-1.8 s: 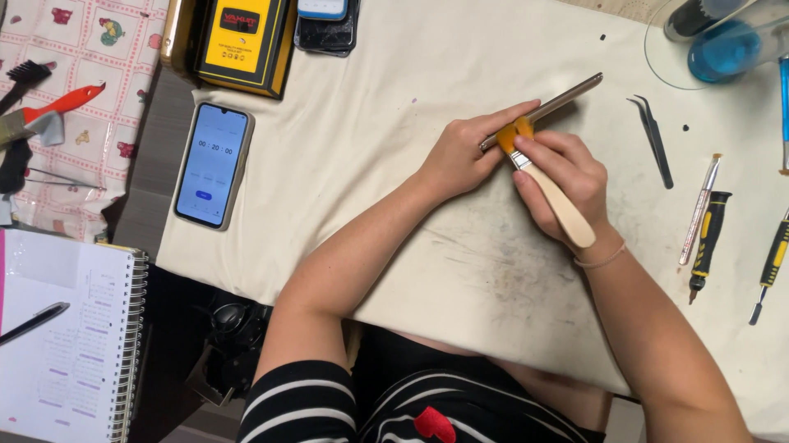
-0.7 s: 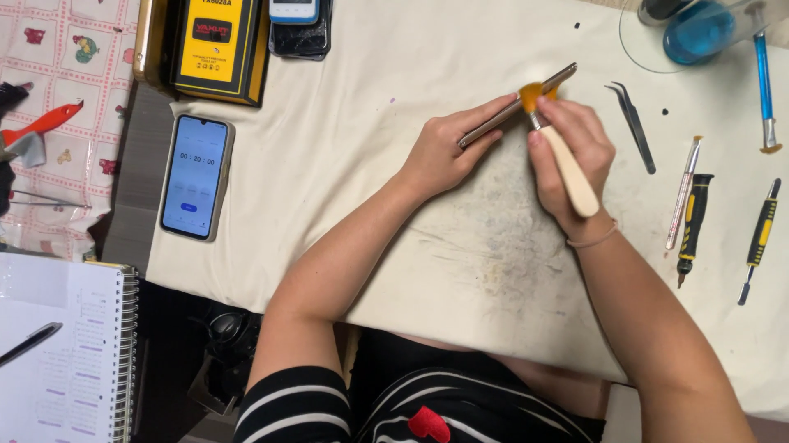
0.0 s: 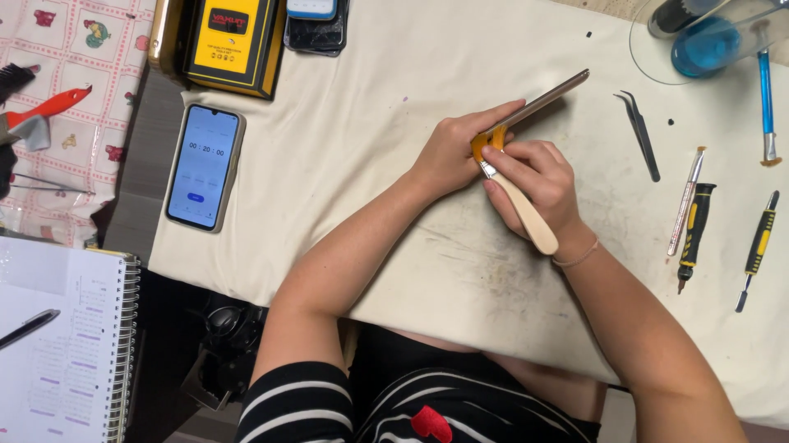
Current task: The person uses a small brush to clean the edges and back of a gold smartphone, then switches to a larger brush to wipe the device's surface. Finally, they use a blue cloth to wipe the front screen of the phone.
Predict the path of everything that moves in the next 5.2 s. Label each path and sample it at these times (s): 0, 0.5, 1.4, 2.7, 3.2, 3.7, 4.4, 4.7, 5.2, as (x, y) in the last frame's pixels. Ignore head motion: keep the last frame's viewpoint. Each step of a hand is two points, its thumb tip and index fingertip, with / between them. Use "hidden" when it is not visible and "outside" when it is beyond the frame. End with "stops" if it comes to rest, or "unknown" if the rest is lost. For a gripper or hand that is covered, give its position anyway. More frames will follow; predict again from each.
gold smartphone: (531, 107) (531, 108) (530, 112) (554, 109) (573, 100) (574, 91) (577, 90) (570, 99) (571, 101)
wooden-handled brush with yellow bristles: (513, 192) (531, 180) (598, 139) (632, 146) (657, 151) (650, 148) (579, 179) (606, 164) (609, 167)
left hand: (509, 142)/(520, 106) (505, 136)/(527, 98) (510, 137)/(529, 101) (555, 122)/(589, 76) (580, 111)/(632, 53) (538, 79)/(618, 53) (531, 74)/(620, 65) (540, 78)/(621, 69) (558, 78)/(619, 69)
right hand: (487, 180)/(483, 148) (510, 164)/(508, 132) (571, 122)/(582, 89) (615, 120)/(620, 83) (633, 126)/(643, 86) (624, 126)/(643, 83) (555, 158)/(567, 121) (583, 143)/(598, 104) (590, 144)/(602, 102)

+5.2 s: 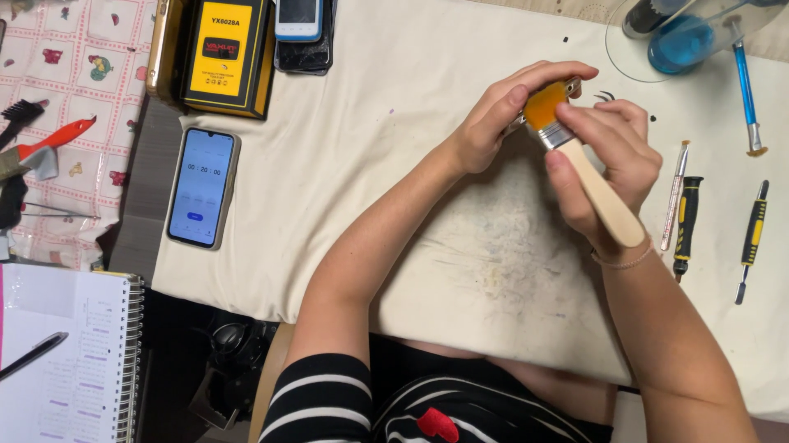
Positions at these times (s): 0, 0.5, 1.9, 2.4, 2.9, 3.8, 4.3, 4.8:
gold smartphone: (542, 106) (552, 95) (547, 92) (541, 98) (550, 93) (530, 67) (515, 70) (514, 89)
wooden-handled brush with yellow bristles: (583, 167) (559, 181) (559, 175) (600, 150) (552, 179) (765, 131) stops
small blue cloth: hidden hidden hidden hidden hidden hidden outside (568, 192)
left hand: (526, 85)/(587, 72) (499, 88)/(588, 71) (507, 78)/(583, 68) (508, 80)/(585, 66) (509, 79)/(587, 67) (534, 85)/(539, 62) (474, 31)/(549, 44) (477, 34)/(555, 71)
right hand: (563, 146)/(572, 105) (532, 160)/(539, 127) (535, 156)/(543, 122) (574, 130)/(589, 88) (526, 159)/(535, 126) outside outside unknown

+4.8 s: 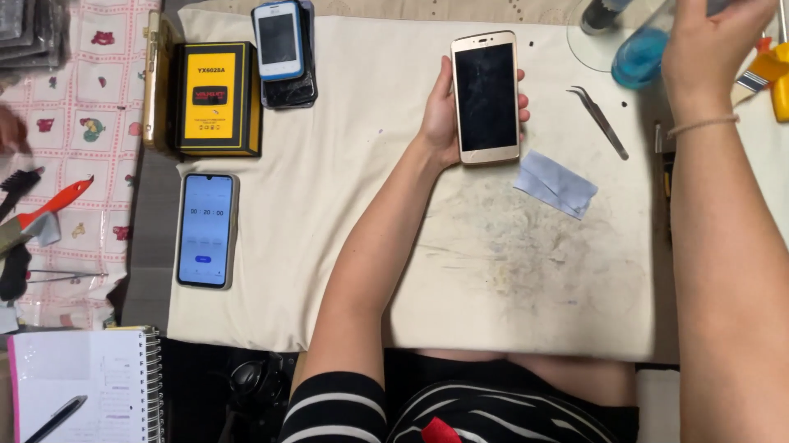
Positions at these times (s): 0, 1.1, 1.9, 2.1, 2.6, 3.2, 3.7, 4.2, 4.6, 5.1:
gold smartphone: (486, 98) (474, 93) (479, 100) (481, 90) (476, 101) (476, 110) (494, 113) (491, 97) (476, 93) (459, 85)
small blue cloth: (554, 185) (554, 185) (489, 91) (481, 117) (469, 59) (467, 57) (487, 85) (497, 122) (483, 151) (470, 138)
left hand: (443, 54)/(521, 77) (435, 56)/(505, 66) (446, 59)/(503, 72) (451, 57)/(505, 63) (458, 64)/(498, 56) (465, 71)/(507, 69) (477, 64)/(512, 87) (462, 61)/(521, 69) (435, 66)/(499, 56) (414, 76)/(467, 49)

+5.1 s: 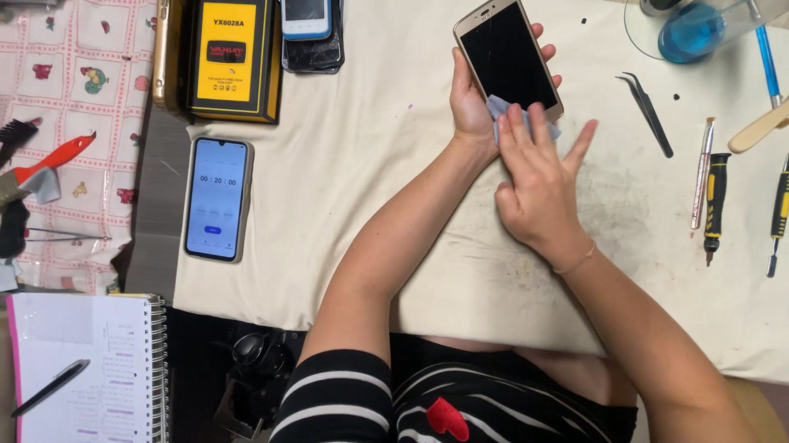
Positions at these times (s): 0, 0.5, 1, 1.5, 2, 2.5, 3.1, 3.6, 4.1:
gold smartphone: (508, 62) (514, 61) (521, 81) (537, 80) (508, 69) (387, 13) (380, 20) stops
small blue cloth: (518, 123) (509, 96) (545, 26) (534, 70) (567, 101) (571, 111) stops
left hand: (454, 47)/(518, 21) (468, 43)/(537, 27) (499, 43)/(553, 40) (500, 39)/(566, 43) (479, 33)/(519, 33) outside (449, 93)/(418, 35) (495, 132)/(487, 58) (298, 88)/(303, 12)
right hand: (516, 171)/(513, 106) (498, 151)/(511, 75) (516, 101)/(537, 18) (517, 131)/(528, 62) (580, 121)/(586, 79) (560, 127)/(568, 100) (601, 85)/(626, 27) (588, 97)/(613, 38) outside

